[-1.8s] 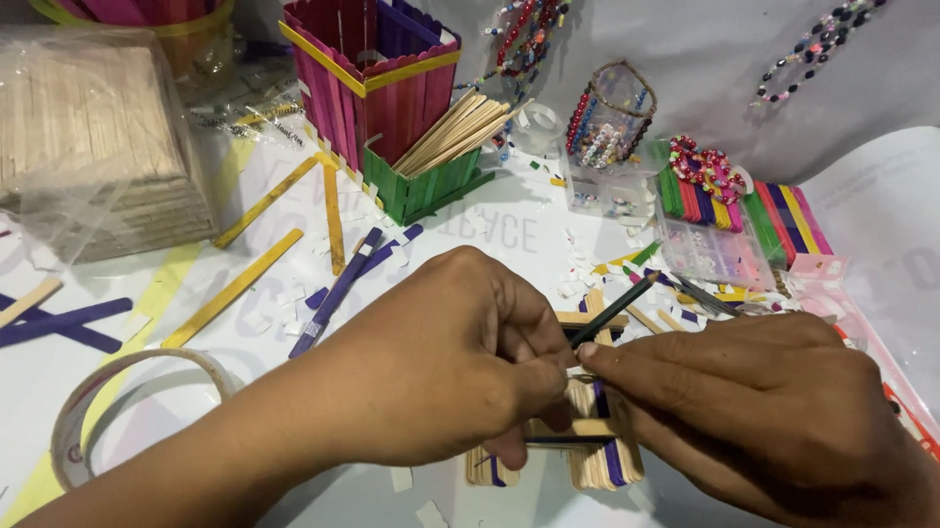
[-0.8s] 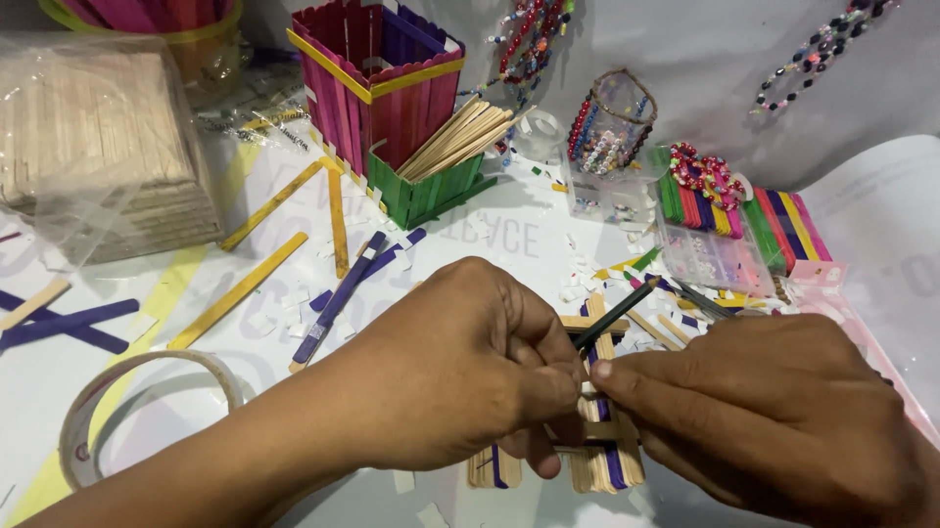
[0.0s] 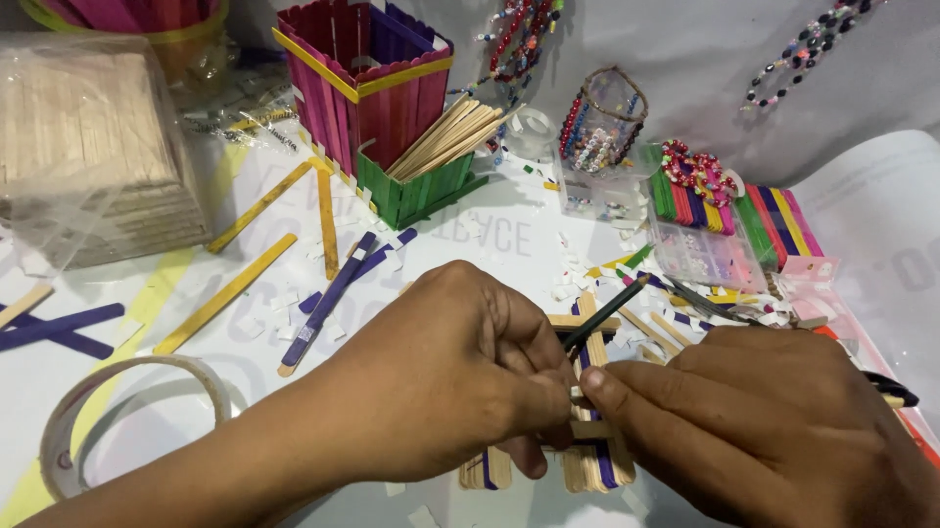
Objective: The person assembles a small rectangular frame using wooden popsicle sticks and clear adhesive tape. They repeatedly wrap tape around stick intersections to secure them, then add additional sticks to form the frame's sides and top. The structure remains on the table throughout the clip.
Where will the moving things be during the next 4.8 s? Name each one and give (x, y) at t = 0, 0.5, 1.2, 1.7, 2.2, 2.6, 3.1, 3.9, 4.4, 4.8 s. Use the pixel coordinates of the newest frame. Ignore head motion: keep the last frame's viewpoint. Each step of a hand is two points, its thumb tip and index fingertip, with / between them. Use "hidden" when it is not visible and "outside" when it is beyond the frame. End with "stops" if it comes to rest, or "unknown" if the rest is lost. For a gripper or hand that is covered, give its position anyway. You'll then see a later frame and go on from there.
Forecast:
cream and black utility knife: (886, 387) (884, 397) (883, 410) (874, 381) (876, 376) (886, 392) (905, 394) (926, 400) (916, 410) (917, 397)
left hand: (579, 408)/(570, 434) (563, 400)/(569, 430) (568, 398)/(566, 435) (563, 398)/(564, 436) (552, 395)/(567, 434) (553, 423)/(564, 440) (576, 403)/(562, 434) (575, 400)/(564, 425) (577, 404)/(570, 433) (582, 408)/(572, 434)
right hand: (636, 487)/(598, 381) (624, 425)/(604, 377) (613, 418)/(607, 367) (633, 452)/(596, 388) (628, 428)/(596, 376) (640, 454)/(595, 382) (635, 437)/(605, 391) (640, 428)/(615, 378) (641, 449)/(611, 379) (642, 438)/(614, 391)

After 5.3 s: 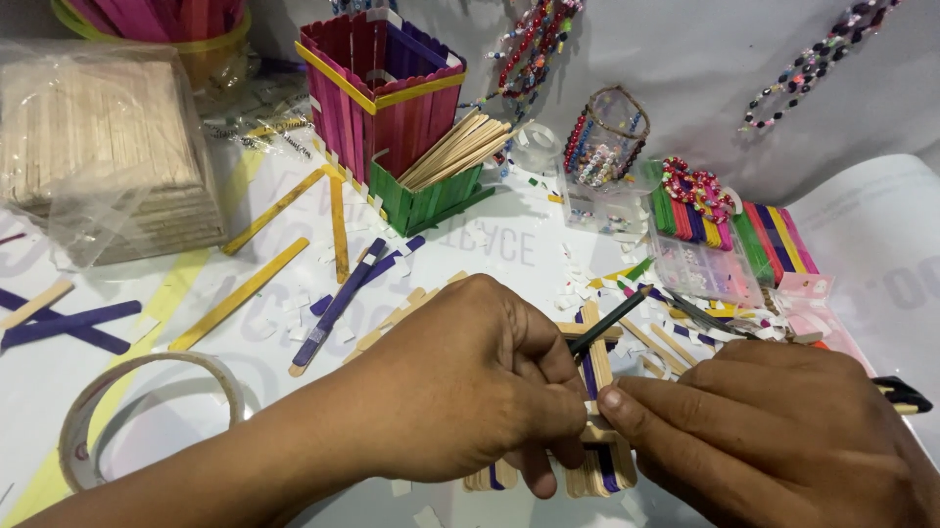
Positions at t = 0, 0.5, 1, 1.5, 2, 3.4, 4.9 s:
plain wooden popsicle stick: (592, 408) (595, 413) (601, 420) (601, 427) (605, 412) (622, 372) (603, 391)
cream and black utility knife: (899, 396) (905, 396) (913, 406) (914, 391) (935, 392) hidden outside
roll of adhesive tape: (153, 427) (153, 427) (153, 427) (153, 427) (153, 427) (153, 427) (102, 458)
left hand: (600, 415)/(572, 442) (600, 396)/(575, 450) (600, 422)/(583, 459) (586, 424)/(588, 460) (585, 414)/(581, 449) (593, 381)/(592, 420) (569, 396)/(570, 436)
right hand: (648, 440)/(618, 397) (642, 444)/(620, 396) (649, 447)/(623, 408) (656, 466)/(622, 411) (651, 454)/(631, 405) (672, 448)/(653, 387) (650, 433)/(631, 392)

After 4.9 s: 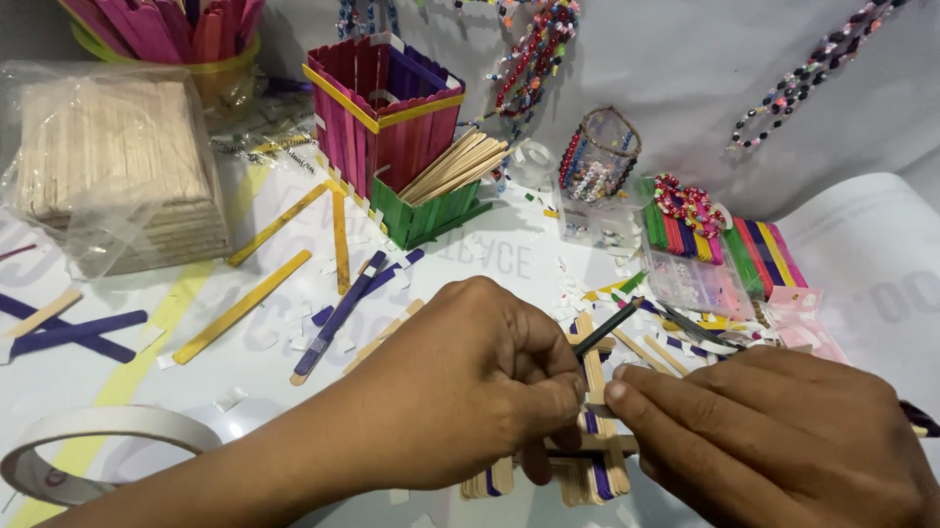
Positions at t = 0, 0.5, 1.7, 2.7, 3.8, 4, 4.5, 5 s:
plain wooden popsicle stick: (596, 397) (594, 413) (614, 370) (612, 389) (608, 418) stops
cream and black utility knife: (915, 419) (906, 416) hidden (938, 406) (915, 417) (913, 416) (938, 424) (925, 427)
roll of adhesive tape: (112, 461) (112, 460) (169, 401) stops
left hand: (563, 402)/(564, 440) (563, 411)/(567, 454) (583, 367)/(610, 393) (587, 390)/(592, 423) (607, 411)/(563, 419) (609, 406)/(555, 418) (566, 409)/(591, 445) (581, 413)/(572, 441)
right hand: (641, 438)/(623, 398) (638, 434)/(616, 407) (670, 429)/(650, 354) (645, 428)/(646, 392) (649, 437)/(627, 411) (643, 431)/(631, 407) (667, 454)/(640, 418) (649, 436)/(635, 419)

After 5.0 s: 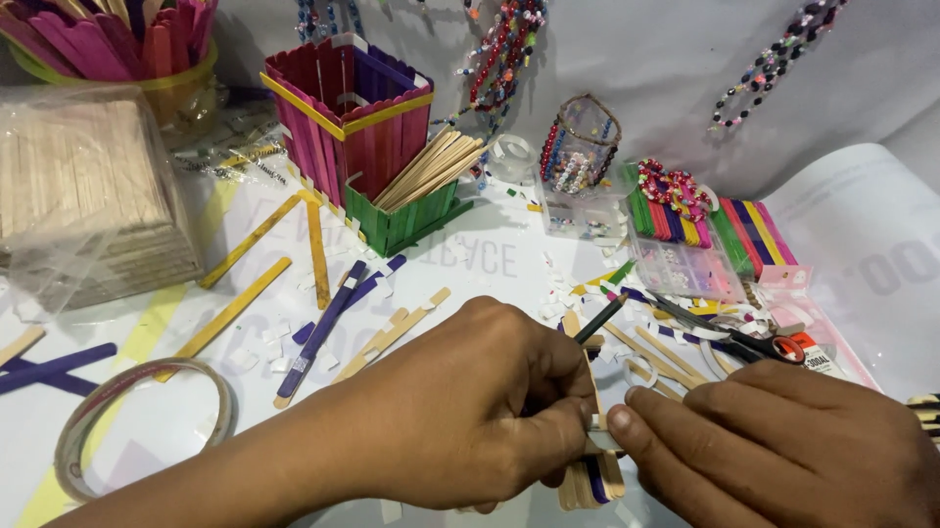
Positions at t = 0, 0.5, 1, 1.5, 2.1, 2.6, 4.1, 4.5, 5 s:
plain wooden popsicle stick: (598, 422) (602, 424) (606, 424) (611, 395) (574, 336) (603, 371) (576, 421) (552, 436) (549, 438)
cream and black utility knife: (921, 417) (938, 406) outside (799, 395) (712, 394) hidden hidden hidden hidden
left hand: (569, 420)/(562, 450) (584, 414)/(580, 451) (582, 411)/(577, 451) (571, 394)/(571, 426) (561, 325)/(571, 313) (602, 355)/(597, 353) (597, 381)/(600, 398) (598, 350)/(583, 383) (564, 367)/(572, 379)
right hand: (641, 437)/(626, 421) (646, 469)/(628, 423) (663, 472)/(650, 420) (675, 478)/(655, 403) (656, 344)/(688, 351) (649, 357)/(635, 332) (632, 354)/(633, 320) (633, 345)/(629, 317) (628, 352)/(627, 327)

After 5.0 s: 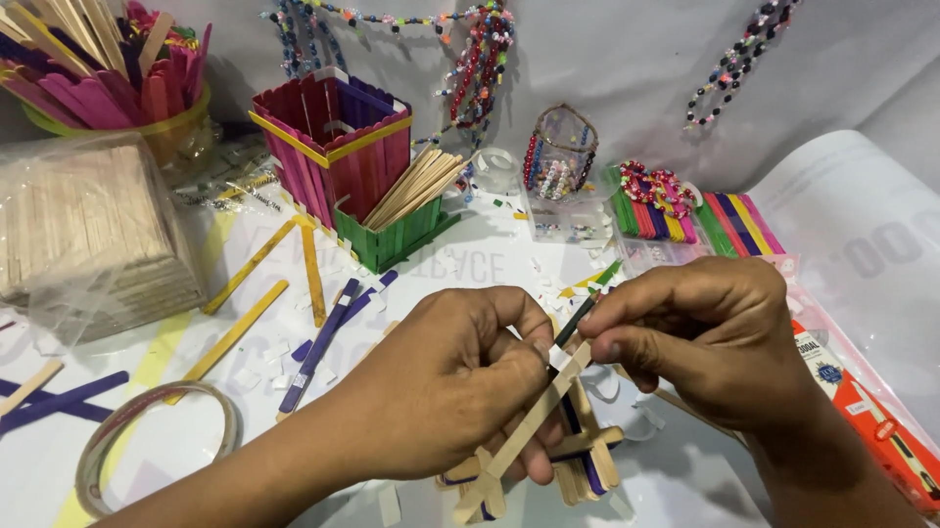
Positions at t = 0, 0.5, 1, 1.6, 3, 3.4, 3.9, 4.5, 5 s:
plain wooden popsicle stick: (526, 430) (554, 390) (519, 392) (577, 263) (535, 225) (528, 260) (516, 336) (524, 337) (511, 348)
dark green pencil: (570, 329) (570, 329) (570, 329) (570, 329) (570, 329) (590, 329) (565, 319) stops
left hand: (535, 363)/(543, 374) (536, 380)/(539, 380) (391, 297)/(351, 334) (392, 326)/(302, 350) (455, 219)/(453, 212) (434, 248)/(438, 248) (449, 320)/(456, 344) (456, 349)/(453, 368) (415, 360)/(444, 383)
right hand: (597, 346)/(595, 322) (596, 381)/(607, 369) (616, 357)/(617, 343) (665, 264)/(675, 260) (634, 258)/(623, 216) (658, 264)/(658, 243) (707, 279)/(710, 256) (597, 357)/(585, 325) (583, 357)/(565, 345)

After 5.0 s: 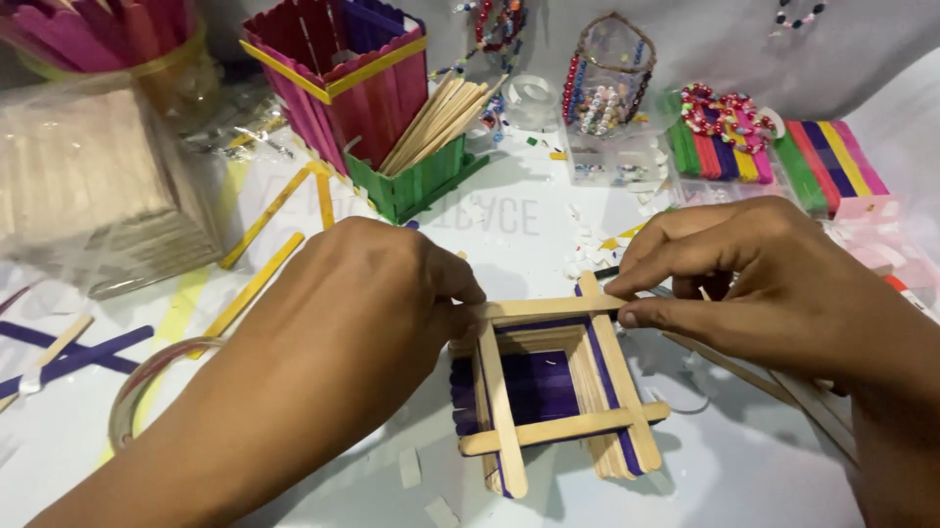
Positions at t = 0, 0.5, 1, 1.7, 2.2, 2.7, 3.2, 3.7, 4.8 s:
plain wooden popsicle stick: (540, 308) (536, 309) (537, 306) (537, 305) (537, 305) (544, 308) (516, 310) (556, 311) (550, 312)
left hand: (430, 320)/(464, 345) (452, 327)/(422, 349) (459, 326)/(397, 350) (413, 334)/(424, 290) (452, 316)/(403, 346) (470, 329)/(436, 344) (489, 324)/(426, 346) (475, 323)/(434, 350) (422, 272)/(439, 306)
right hand: (626, 319)/(604, 304) (617, 312)/(602, 299) (635, 311)/(611, 284) (624, 309)/(609, 297) (617, 312)/(616, 310) (639, 276)/(625, 245) (559, 318)/(522, 314) (611, 298)/(590, 288) (655, 268)/(650, 266)

